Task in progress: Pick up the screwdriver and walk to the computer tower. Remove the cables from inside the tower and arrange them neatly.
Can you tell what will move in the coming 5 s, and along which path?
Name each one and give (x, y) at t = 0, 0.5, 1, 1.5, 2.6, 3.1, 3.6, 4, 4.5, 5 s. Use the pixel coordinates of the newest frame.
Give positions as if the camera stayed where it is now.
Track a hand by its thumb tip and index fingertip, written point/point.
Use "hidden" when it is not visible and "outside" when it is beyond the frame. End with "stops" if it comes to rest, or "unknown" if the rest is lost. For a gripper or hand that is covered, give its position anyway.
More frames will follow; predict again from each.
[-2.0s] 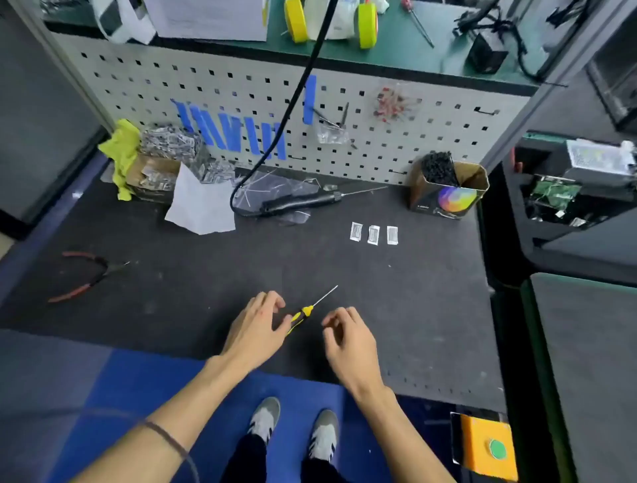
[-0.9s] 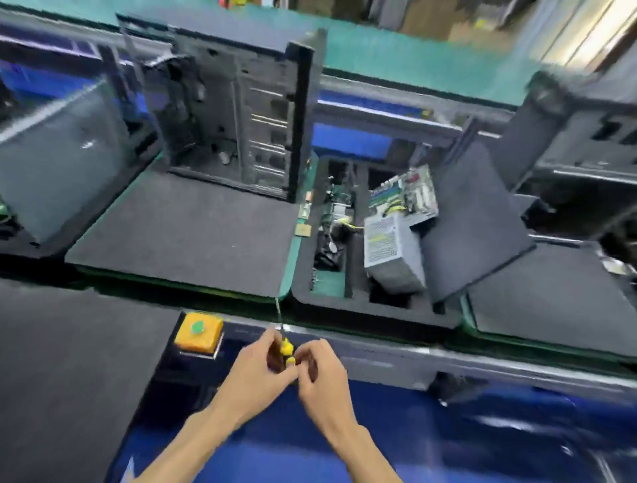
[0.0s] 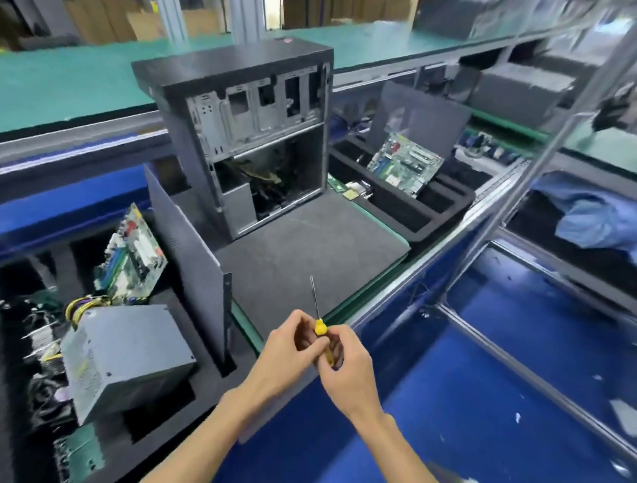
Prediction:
yellow and black screwdriver: (320, 327) (363, 265) (381, 219) stops
bundle of black cables: hidden hidden hidden (273, 208) (273, 208) (280, 215) (292, 217) (303, 210) (317, 217) (319, 212)
left hand: (326, 341)/(319, 336) (348, 268)/(345, 273) (342, 238)/(348, 235) (346, 239)/(351, 235) (290, 201)/(282, 197) (292, 197)/(289, 208) (305, 210)/(304, 210) (295, 194)/(298, 198) (303, 182)/(288, 183) (304, 173)/(304, 185)
right hand: (318, 349)/(319, 341) (363, 285)/(366, 281) (386, 229)/(389, 226) (390, 227)/(392, 221) (322, 224)/(323, 223) (305, 203)/(306, 208) (297, 195)/(294, 201) (303, 190)/(297, 195) (317, 205)/(313, 201) (321, 169)/(314, 178)

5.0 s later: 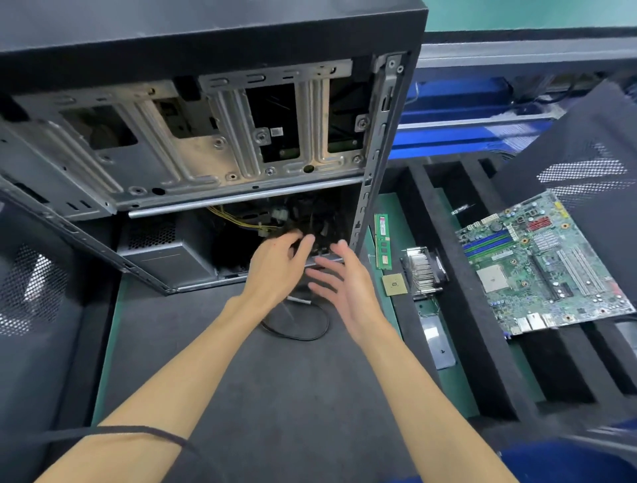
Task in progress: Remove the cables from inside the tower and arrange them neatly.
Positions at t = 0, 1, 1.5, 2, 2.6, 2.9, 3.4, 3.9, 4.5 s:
bundle of black cables: (299, 317) (283, 316) (278, 338) (317, 335) (450, 254) (450, 215) (413, 204) (417, 208) hidden
left hand: (309, 236)/(305, 252) (252, 319)/(274, 297) (254, 331)/(270, 326) (300, 319)/(314, 316) (422, 249)/(445, 241) (402, 236)/(432, 227) (392, 237)/(410, 229) (395, 235)/(415, 224) (332, 267)/(352, 252)
right hand: (338, 243)/(328, 246) (313, 288)/(307, 286) (294, 328)/(299, 301) (309, 340)/(310, 339) (455, 255)/(447, 256) (460, 218)/(460, 208) (411, 214)/(430, 191) (418, 209)/(424, 188) (387, 233)/(401, 205)

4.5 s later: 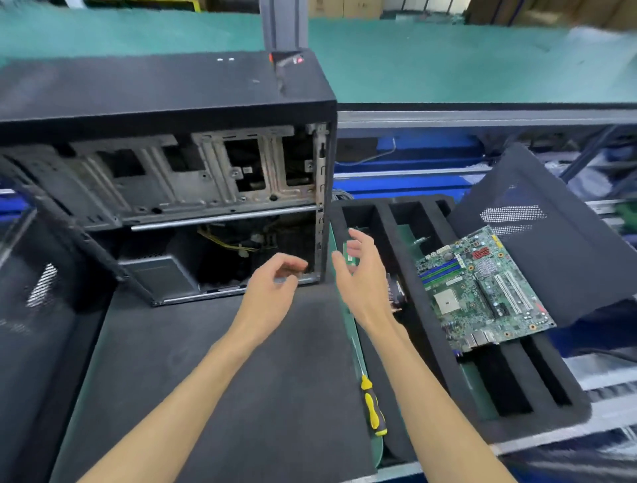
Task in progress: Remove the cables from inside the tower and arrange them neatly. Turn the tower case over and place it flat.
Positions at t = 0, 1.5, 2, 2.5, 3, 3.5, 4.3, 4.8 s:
open black computer tower case: (199, 194) (209, 190) (200, 198) (196, 216) (193, 248) (190, 323) (188, 338) (185, 332)
left hand: (291, 278)/(307, 266) (106, 242)/(51, 214) (101, 253)/(57, 214) (87, 270)/(65, 229) (62, 283)/(52, 258) (59, 299)/(48, 277) (88, 297)/(88, 284) (250, 259)/(261, 234)
right hand: (337, 252)/(349, 230) (317, 223)/(334, 194) (316, 230)/(334, 195) (322, 252)/(332, 220) (331, 266)/(338, 233) (333, 270)/(340, 207) (313, 288)/(308, 236) (357, 281)/(354, 278)

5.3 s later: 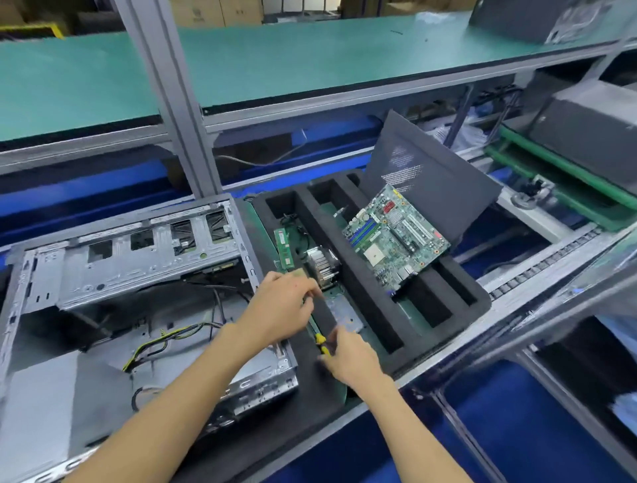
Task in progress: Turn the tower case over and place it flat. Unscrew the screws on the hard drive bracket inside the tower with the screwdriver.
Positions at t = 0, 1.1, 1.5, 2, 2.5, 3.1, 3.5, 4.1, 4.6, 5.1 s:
yellow and black screwdriver: (320, 340) (241, 245) (244, 246) (279, 242) (246, 232) (207, 238) (221, 233) (266, 253) (283, 278) (284, 300)
open black computer tower case: (134, 334) (154, 340) (150, 337) (157, 328) (158, 330) (186, 314) (185, 314) (155, 340) (138, 349) (128, 354)
left hand: (310, 293)/(322, 295) (60, 309)/outside (38, 309)/(5, 314) (62, 272)/(53, 273) (118, 276)/(77, 259) (128, 360)/(78, 357) (125, 357)/(83, 357) (80, 338)/(54, 312) (71, 320)/(66, 297) (169, 288)/(155, 271)
right hand: (317, 351)/(332, 341) (218, 221)/(234, 251) (221, 217)/(227, 246) (263, 208)/(267, 242) (221, 204)/(236, 233) (186, 215)/(205, 240) (203, 207)/(219, 215) (248, 221)/(263, 237) (264, 246)/(271, 270) (271, 266)/(275, 292)

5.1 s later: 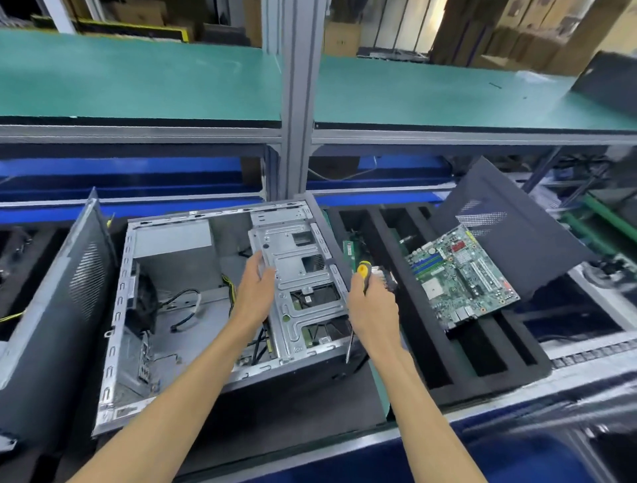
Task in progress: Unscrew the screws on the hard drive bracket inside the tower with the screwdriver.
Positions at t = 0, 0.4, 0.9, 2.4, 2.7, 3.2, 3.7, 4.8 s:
yellow and black screwdriver: (356, 304) (343, 272) (305, 257) (270, 259) (283, 258) (287, 261) (279, 261) (288, 264)
left hand: (268, 265)/(257, 248) (263, 265)/(269, 267) (262, 262)/(272, 266) (262, 264)/(277, 265) (263, 262)/(274, 264) (264, 263)/(267, 271) stops
right hand: (362, 269)/(356, 293) (346, 241)/(340, 260) (308, 236)/(305, 243) (260, 254)/(249, 246) (283, 243)/(272, 234) (288, 226)/(284, 237) (274, 220)/(248, 241) (289, 209)/(289, 239)

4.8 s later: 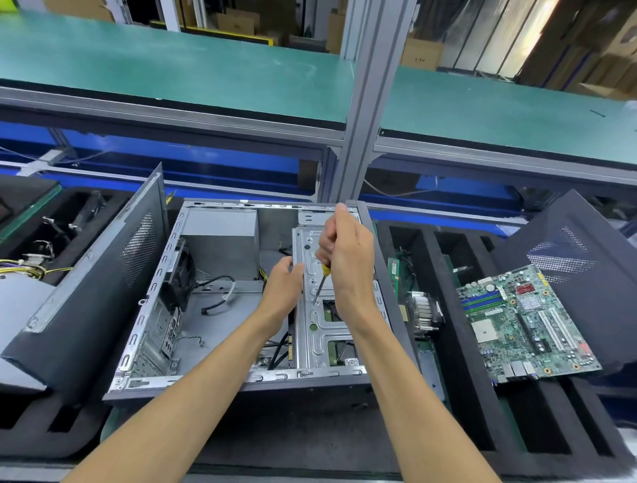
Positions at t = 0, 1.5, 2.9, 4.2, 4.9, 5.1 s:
yellow and black screwdriver: (326, 268) (323, 264) (332, 267) (334, 265) (343, 269) (367, 269)
left hand: (298, 263)/(300, 272) (298, 263)/(300, 284) (306, 265)/(309, 281) (310, 302)/(309, 294) (309, 297)/(310, 294) (306, 278)/(292, 279)
right hand: (337, 210)/(332, 241) (327, 212)/(322, 228) (342, 213)/(336, 233) (345, 215)/(337, 228) (366, 213)/(345, 233) (390, 219)/(376, 234)

